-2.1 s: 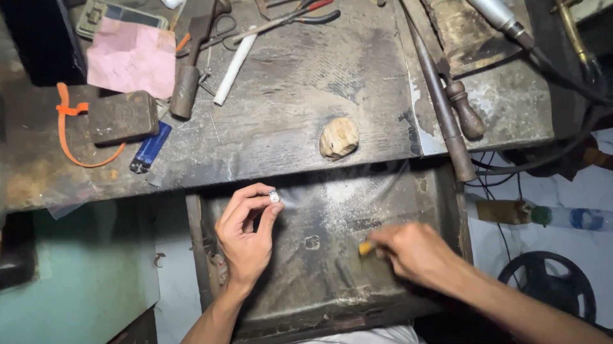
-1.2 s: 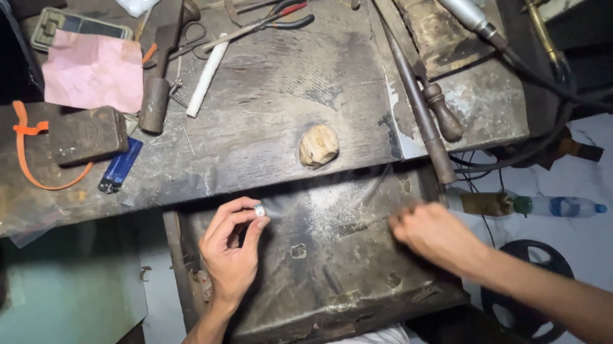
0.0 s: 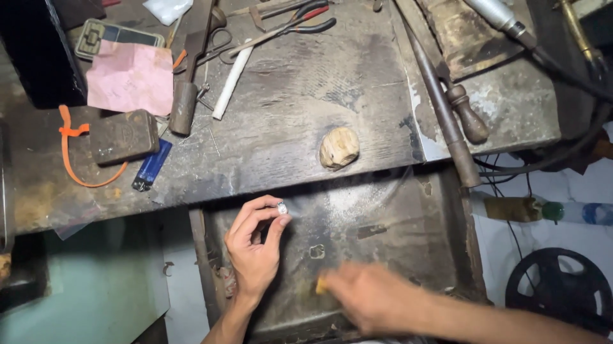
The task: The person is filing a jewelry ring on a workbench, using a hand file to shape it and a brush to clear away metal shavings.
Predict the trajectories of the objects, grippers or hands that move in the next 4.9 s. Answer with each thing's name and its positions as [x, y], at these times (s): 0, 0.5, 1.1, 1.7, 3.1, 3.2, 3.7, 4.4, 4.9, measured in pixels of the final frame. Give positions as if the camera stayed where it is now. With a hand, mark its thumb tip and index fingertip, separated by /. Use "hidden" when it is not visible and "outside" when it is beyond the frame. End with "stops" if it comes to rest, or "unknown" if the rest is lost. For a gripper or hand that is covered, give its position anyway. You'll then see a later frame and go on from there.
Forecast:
silver ring with blue stone: [282, 207] [276, 209] [233, 207] [241, 206] [261, 208] [261, 208] [268, 208] stops
yellow-handled brush: [318, 286] [281, 252] [251, 290] [312, 199] [342, 212] [355, 238] [362, 203] [344, 229] [332, 207]
left hand: [285, 213]/[284, 215] [277, 214]/[278, 216] [237, 211]/[240, 213] [243, 209]/[246, 212] [264, 213]/[264, 214] [265, 213]/[265, 214] [271, 214]/[270, 217] stops
right hand: [342, 299]/[326, 295] [311, 277]/[285, 257] [264, 306]/[262, 286] [307, 205]/[318, 205] [360, 220]/[357, 215] [402, 246]/[372, 232] [410, 203]/[374, 191] [373, 230]/[362, 230] [346, 219]/[344, 210]

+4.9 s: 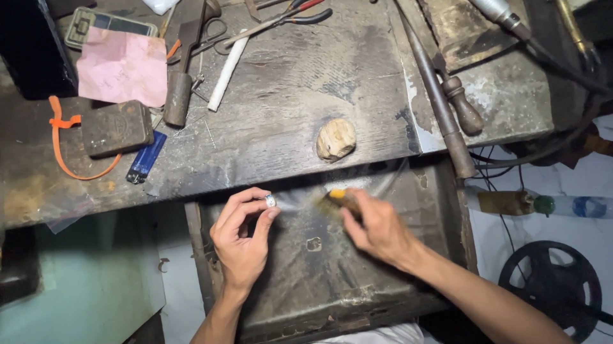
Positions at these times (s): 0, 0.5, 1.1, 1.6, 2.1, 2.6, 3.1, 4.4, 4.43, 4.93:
silver ring with blue stone: [270, 201] [269, 199] [268, 199] [272, 199] [280, 202] [288, 203] [294, 208] hidden hidden [325, 225]
yellow-handled brush: [331, 199] [309, 203] [327, 203] [307, 240] [344, 220] [394, 210] [387, 199] [354, 236] [345, 230] [372, 221]
left hand: [275, 207]/[273, 207] [271, 205]/[271, 206] [270, 204]/[270, 205] [273, 203]/[275, 200] [283, 208]/[283, 208] [289, 209]/[293, 204] [297, 212]/[297, 211] [313, 209]/[320, 213] [315, 211]/[322, 215] [328, 229]/[333, 227]
right hand: [345, 211]/[343, 203] [311, 217]/[319, 203] [329, 219]/[339, 210] [320, 255]/[329, 243] [364, 228]/[365, 224] [413, 193]/[401, 195] [403, 191]/[397, 185] [363, 249]/[366, 226] [362, 240]/[363, 219] [373, 233]/[381, 208]

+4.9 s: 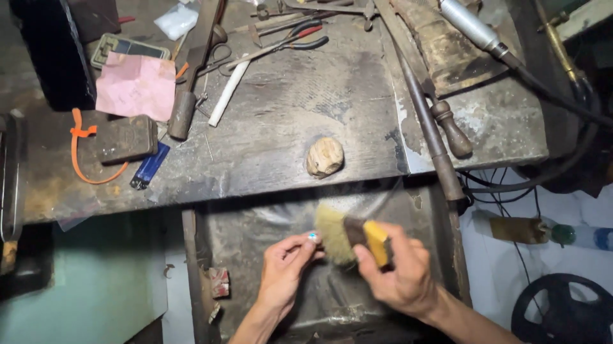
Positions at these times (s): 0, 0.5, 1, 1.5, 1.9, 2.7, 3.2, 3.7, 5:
silver ring with blue stone: [313, 238] [315, 237] [284, 173] [284, 173] [284, 173] [301, 167] [310, 157] [306, 154] [307, 151]
yellow-handled brush: [352, 236] [368, 240] [322, 286] stops
hand file with wooden handle: [425, 81] [425, 81] [425, 81] [425, 81] [425, 81] [425, 81] [430, 71] [400, 203] [329, 236]
left hand: [315, 242]/[321, 240] [318, 243]/[306, 236] [289, 189]/[283, 169] [318, 224]/[351, 216] [302, 220]/[293, 191] [321, 180]/[305, 159] [331, 170]/[313, 153] [310, 161]/[309, 153] [303, 153]/[307, 155]
right hand: [354, 248]/[363, 224] [360, 247]/[368, 231] [339, 282]/[337, 260] [343, 266]/[335, 246] [382, 208]/[381, 192] [430, 94]/[426, 70] [437, 101]/[440, 62] [392, 235]/[404, 209] [330, 255]/[330, 235]

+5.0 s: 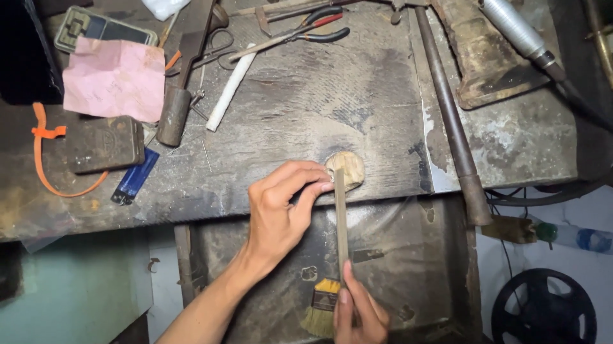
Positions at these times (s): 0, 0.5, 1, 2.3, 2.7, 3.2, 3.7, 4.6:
hand file with wooden handle: [344, 263] [347, 251] [354, 209] [344, 260] [346, 196] [344, 193] [348, 215] [359, 205]
left hand: [325, 179]/[329, 181] [325, 179]/[329, 180] [320, 178]/[329, 179] [319, 178]/[328, 177] [314, 177]/[326, 181] [311, 178]/[326, 179] [310, 177]/[327, 178] [316, 178]/[328, 178]
right hand: [346, 286]/[346, 264] [346, 276]/[351, 251] [351, 244]/[354, 214] [346, 282]/[349, 260] [352, 226]/[350, 194] [349, 223]/[346, 189] [349, 245]/[351, 215] [356, 239]/[358, 208]

